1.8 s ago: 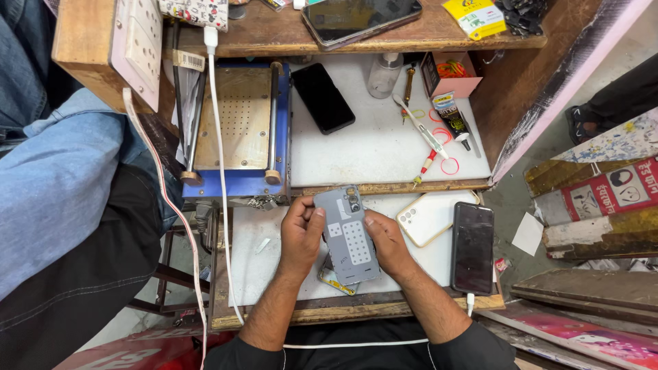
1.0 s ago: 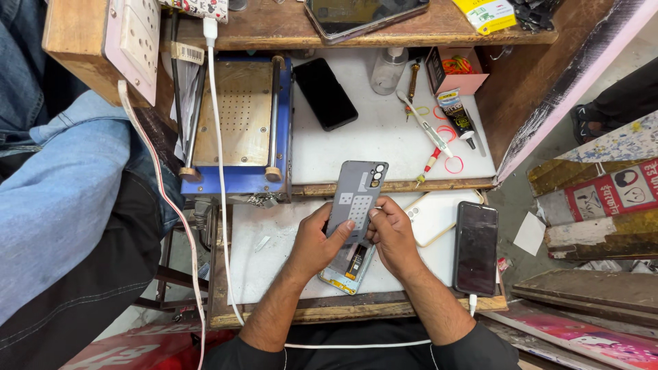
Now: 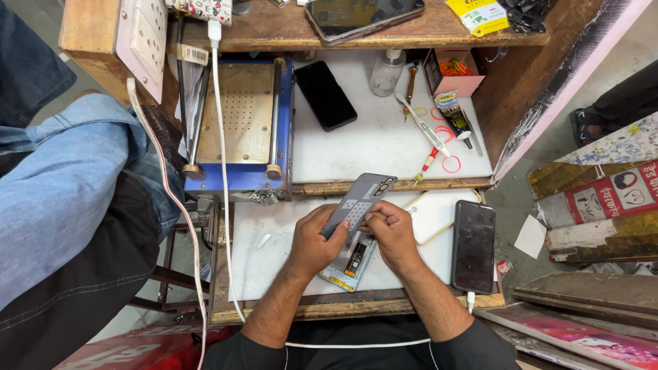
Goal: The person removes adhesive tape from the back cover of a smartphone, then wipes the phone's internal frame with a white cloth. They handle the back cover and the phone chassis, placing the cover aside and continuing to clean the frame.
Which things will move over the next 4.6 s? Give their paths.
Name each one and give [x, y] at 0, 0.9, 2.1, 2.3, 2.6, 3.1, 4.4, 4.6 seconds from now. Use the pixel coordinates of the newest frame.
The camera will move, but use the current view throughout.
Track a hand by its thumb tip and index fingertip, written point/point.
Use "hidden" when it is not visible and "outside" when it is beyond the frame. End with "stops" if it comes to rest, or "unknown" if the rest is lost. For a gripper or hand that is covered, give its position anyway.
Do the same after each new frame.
grey smartphone back cover: [358, 207] [356, 204] [354, 201] [354, 201] [353, 200] [354, 199] [348, 194] [348, 196]

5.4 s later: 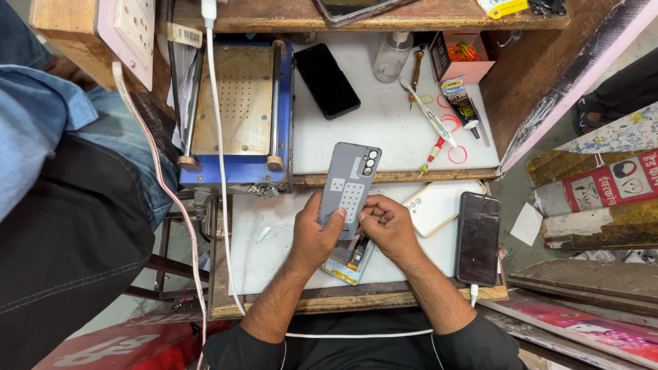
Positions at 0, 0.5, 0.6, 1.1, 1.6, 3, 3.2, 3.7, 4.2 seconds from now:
right hand: [362, 215]/[356, 205] [364, 213]/[357, 209] [363, 217]/[357, 210] [363, 215]/[356, 210] [362, 215]/[355, 206] [366, 209]/[364, 219] [359, 217]/[357, 215] stops

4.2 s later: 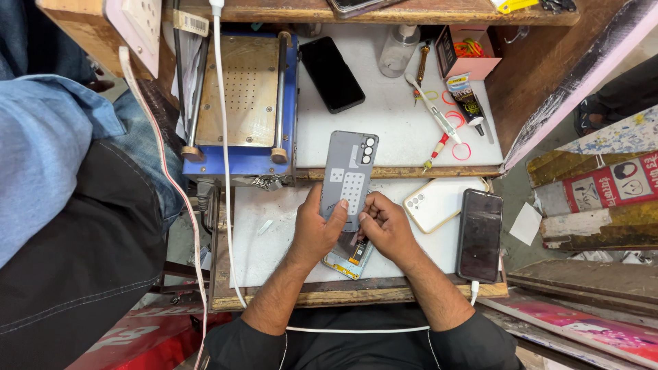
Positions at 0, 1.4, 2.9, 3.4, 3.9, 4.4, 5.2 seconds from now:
grey smartphone back cover: [349, 180] [357, 187] [328, 171] [336, 172] [333, 169] [323, 176] [327, 187]
left hand: [345, 202]/[342, 192] [348, 212]/[348, 200] [330, 195]/[328, 175] [338, 195]/[336, 182] [345, 201]/[344, 193] [347, 201]/[356, 210] [356, 207]/[364, 212]
right hand: [363, 214]/[360, 213] [373, 210]/[359, 216] [409, 256]/[404, 245] [380, 200]/[379, 190] [361, 209]/[358, 212] [372, 203]/[368, 205] [369, 210]/[367, 210]

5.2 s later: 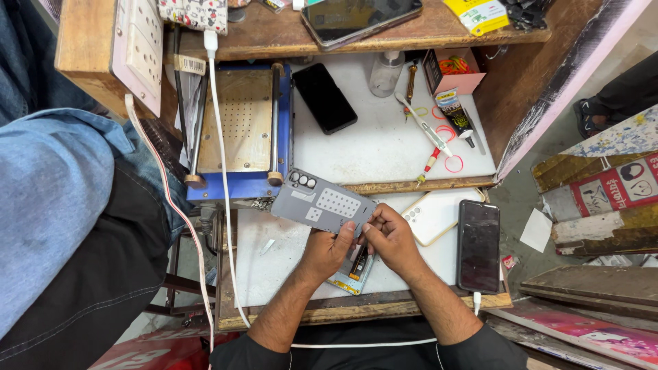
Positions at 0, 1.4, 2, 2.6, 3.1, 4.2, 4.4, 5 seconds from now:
grey smartphone back cover: [324, 203] [331, 235] [337, 240] [330, 230] [325, 220] stops

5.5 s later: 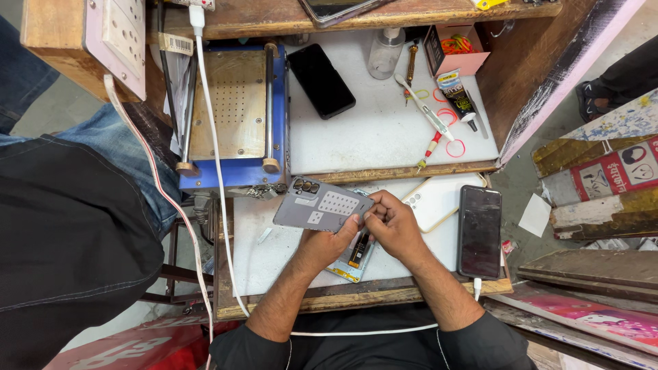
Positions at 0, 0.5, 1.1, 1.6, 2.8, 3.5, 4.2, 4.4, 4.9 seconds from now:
grey smartphone back cover: [322, 206] [319, 203] [318, 198] [320, 198] [327, 176] [326, 174] [319, 178] [324, 181] [339, 183]
left hand: [356, 219]/[358, 214] [356, 218]/[359, 216] [354, 217]/[357, 213] [356, 218]/[361, 216] [348, 214]/[350, 214] [350, 212]/[352, 212] [345, 211]/[348, 211] [347, 214]/[350, 211] [348, 214]/[348, 203]
right hand: [367, 214]/[364, 208] [372, 205]/[364, 206] [369, 209]/[364, 209] [383, 199]/[370, 210] unknown

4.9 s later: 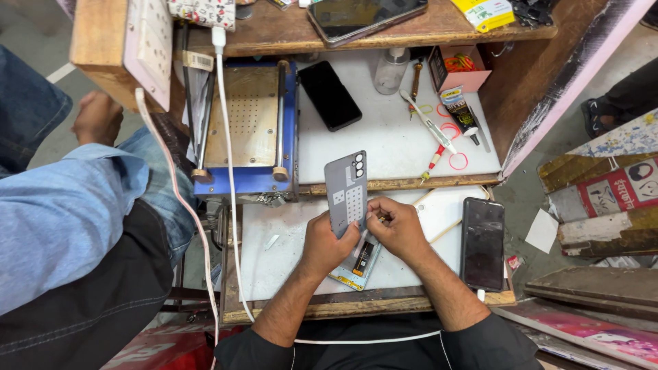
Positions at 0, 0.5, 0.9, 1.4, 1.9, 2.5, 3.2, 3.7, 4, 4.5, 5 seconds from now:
grey smartphone back cover: [347, 194] [347, 195] [346, 195] [347, 195] [346, 194] [345, 194] [344, 193] [343, 192] [340, 193] [312, 185] [333, 190]
left hand: [355, 224]/[355, 214] [357, 226]/[357, 217] [357, 227]/[357, 218] [357, 226]/[358, 217] [357, 226]/[357, 218] [356, 225]/[357, 218] [356, 225]/[357, 217] [356, 225]/[357, 217] [353, 225]/[355, 218] [339, 213]/[342, 211] [351, 220]/[351, 214]

